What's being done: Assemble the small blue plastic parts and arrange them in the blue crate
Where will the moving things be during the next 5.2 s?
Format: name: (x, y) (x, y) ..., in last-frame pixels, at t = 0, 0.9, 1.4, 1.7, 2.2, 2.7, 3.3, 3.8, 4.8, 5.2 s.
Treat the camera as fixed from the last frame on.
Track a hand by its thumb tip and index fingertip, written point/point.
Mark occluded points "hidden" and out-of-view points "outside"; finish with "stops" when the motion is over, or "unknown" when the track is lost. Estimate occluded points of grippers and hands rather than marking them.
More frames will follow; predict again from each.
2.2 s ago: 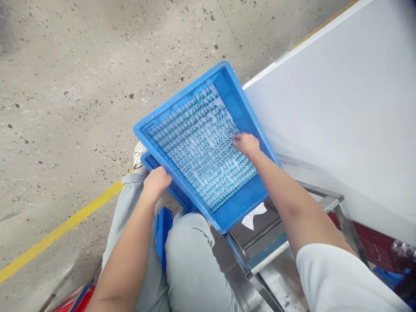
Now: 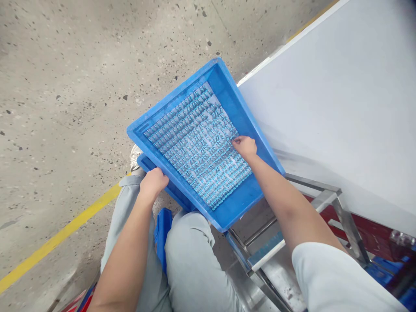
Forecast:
small blue plastic part: (234, 140) (231, 138) (228, 139) (226, 139) (225, 138) (226, 131) (226, 131) (221, 131) (220, 130) (217, 131)
right hand: (234, 143)/(234, 141) (232, 141)/(231, 137) (229, 142)/(228, 138) (226, 141)/(226, 139) (226, 140)/(226, 140) (226, 133)/(228, 132) (226, 132)/(226, 129) (222, 132)/(221, 130) (221, 130)/(222, 130) (216, 133)/(218, 132)

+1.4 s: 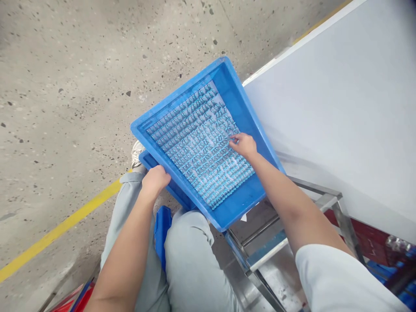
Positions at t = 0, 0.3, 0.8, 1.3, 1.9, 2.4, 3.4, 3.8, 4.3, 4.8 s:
small blue plastic part: (231, 140) (229, 139) (228, 138) (229, 131) (229, 131) (224, 131) (223, 129) (220, 131) stops
right hand: (231, 142)/(230, 138) (229, 141)/(229, 139) (229, 140)/(229, 140) (230, 133)/(230, 132) (229, 132)/(229, 129) (225, 132)/(224, 130) (224, 130)/(225, 130) (219, 132)/(221, 131) (220, 133)/(221, 132) (218, 128)/(222, 129)

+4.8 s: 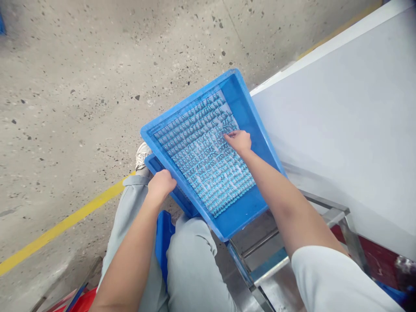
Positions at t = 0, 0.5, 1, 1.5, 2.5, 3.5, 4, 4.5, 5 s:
small blue plastic part: (226, 135) (234, 120) (231, 116) (229, 114) (229, 114) (223, 123) (220, 129) (218, 129) (214, 132)
right hand: (225, 135)/(228, 136) (235, 120)/(236, 117) (234, 117)/(232, 114) (233, 115)/(230, 116) (231, 115)/(229, 111) (223, 126)/(222, 121) (219, 129)/(222, 128) (217, 131)/(221, 128) (214, 133)/(215, 132)

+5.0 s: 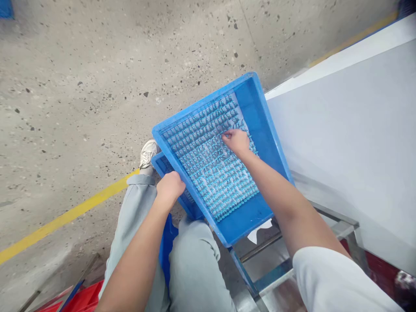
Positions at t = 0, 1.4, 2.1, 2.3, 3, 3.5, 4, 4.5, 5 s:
small blue plastic part: (224, 135) (229, 139) (228, 143) (228, 143) (232, 139) (230, 135) (229, 136) (229, 136) (233, 134)
right hand: (224, 137)/(224, 135) (229, 140)/(230, 137) (227, 144)/(229, 144) (228, 144)/(229, 143) (232, 140)/(232, 140) (231, 137)/(231, 134) (230, 137)/(230, 134) (230, 138)/(230, 135) (234, 136)/(233, 134)

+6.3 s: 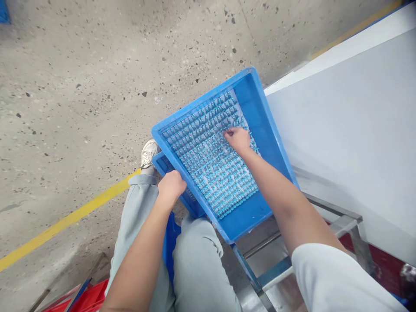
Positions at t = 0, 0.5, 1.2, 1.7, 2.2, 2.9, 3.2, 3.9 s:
small blue plastic part: (226, 133) (239, 129) (233, 131) (231, 132) (230, 131) (219, 128) (220, 128) (248, 136)
right hand: (226, 133)/(226, 134) (238, 129)/(238, 130) (233, 129)/(233, 136) (230, 132)/(232, 137) (230, 132)/(233, 138) (218, 127)/(221, 128) (219, 128)/(222, 129) (247, 136)/(247, 139)

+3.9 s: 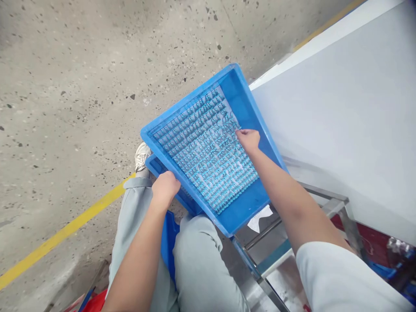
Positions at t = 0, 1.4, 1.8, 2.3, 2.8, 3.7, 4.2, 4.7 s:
small blue plastic part: (237, 131) (228, 130) (231, 127) (229, 127) (229, 120) (224, 123) stops
right hand: (237, 131)/(237, 135) (229, 132)/(229, 136) (232, 128)/(231, 135) (229, 128)/(231, 133) (229, 121)/(231, 121) (225, 125)/(226, 124) stops

